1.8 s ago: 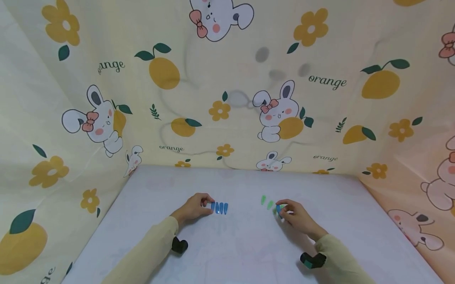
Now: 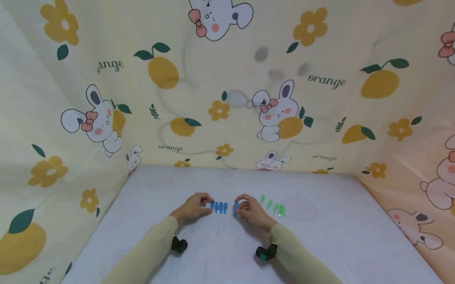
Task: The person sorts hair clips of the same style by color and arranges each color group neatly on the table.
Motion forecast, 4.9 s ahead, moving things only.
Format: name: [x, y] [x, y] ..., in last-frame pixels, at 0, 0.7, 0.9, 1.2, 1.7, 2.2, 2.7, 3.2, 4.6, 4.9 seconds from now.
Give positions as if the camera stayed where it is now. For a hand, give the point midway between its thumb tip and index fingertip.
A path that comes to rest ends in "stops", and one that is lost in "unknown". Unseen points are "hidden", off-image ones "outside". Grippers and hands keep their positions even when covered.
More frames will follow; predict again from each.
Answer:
left hand: [218, 206] [218, 206] [218, 206] [218, 206] [218, 206] [217, 206] [218, 206] [218, 205] [249, 196] [257, 197]
right hand: [240, 206] [233, 205] [234, 205] [234, 206] [234, 207] [234, 207] [234, 206] [240, 200] [283, 198] [288, 204]

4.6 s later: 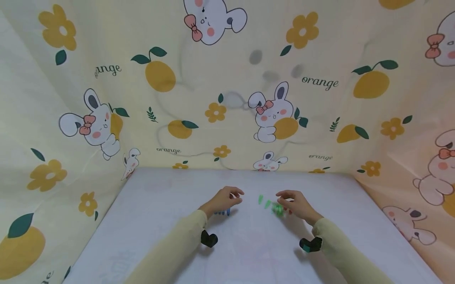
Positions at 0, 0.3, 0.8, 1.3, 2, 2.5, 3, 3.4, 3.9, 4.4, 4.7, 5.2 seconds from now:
green hair clip: [260, 200] [260, 200] [260, 200] [262, 201] [262, 202] [262, 202] [253, 205] [250, 208] [242, 210] [230, 213] [222, 215] [214, 217]
left hand: [247, 197] [255, 198] [264, 198] [268, 200] [266, 201] [266, 202] [260, 205] [256, 208] [248, 211] [235, 213] [228, 215] [220, 217]
right hand: [280, 197] [285, 204] [285, 208] stops

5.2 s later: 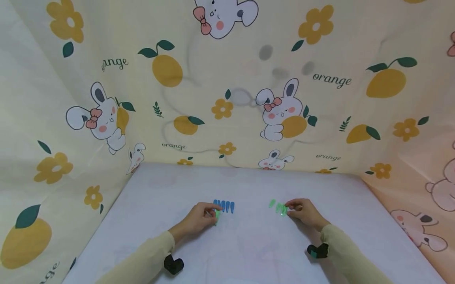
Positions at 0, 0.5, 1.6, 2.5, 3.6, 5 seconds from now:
green hair clip: [285, 210] [285, 210] [285, 210] [285, 210] [284, 206] [279, 201]
right hand: [290, 210] [290, 209] [290, 209] [290, 208] [290, 207] [283, 199]

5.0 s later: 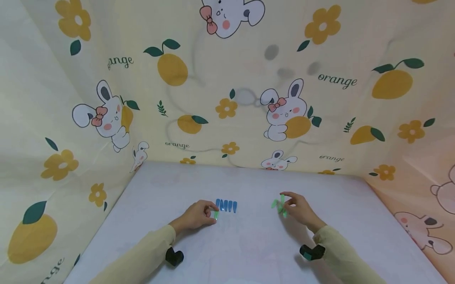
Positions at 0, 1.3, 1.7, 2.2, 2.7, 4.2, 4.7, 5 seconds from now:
green hair clip: [282, 201] [261, 205] [255, 207] [244, 209] [235, 212] [222, 215] stops
right hand: [286, 200] [264, 204] [257, 207] [246, 209] [239, 212] [224, 216] stops

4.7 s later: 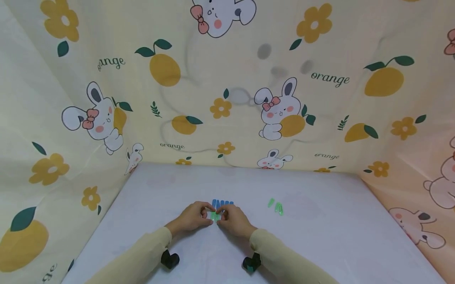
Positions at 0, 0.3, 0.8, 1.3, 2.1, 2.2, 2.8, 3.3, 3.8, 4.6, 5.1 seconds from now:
green hair clip: [281, 209] [281, 209] [281, 209] [281, 209] [281, 209] [281, 209] [281, 209] [283, 207] [281, 204] [254, 212] [236, 214]
right hand: [221, 218] [221, 218] [224, 213] [243, 205] [282, 201] [286, 202] [288, 207] [286, 207] [285, 202] [257, 209] [239, 212]

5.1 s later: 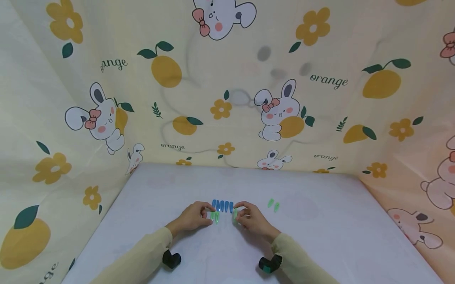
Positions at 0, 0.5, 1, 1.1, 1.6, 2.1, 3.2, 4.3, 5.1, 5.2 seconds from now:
green hair clip: [235, 214] [223, 217] stops
right hand: [239, 212] [227, 216] [226, 217] [226, 217] [226, 217] [226, 218] [238, 215] [265, 204] [282, 204] [282, 206]

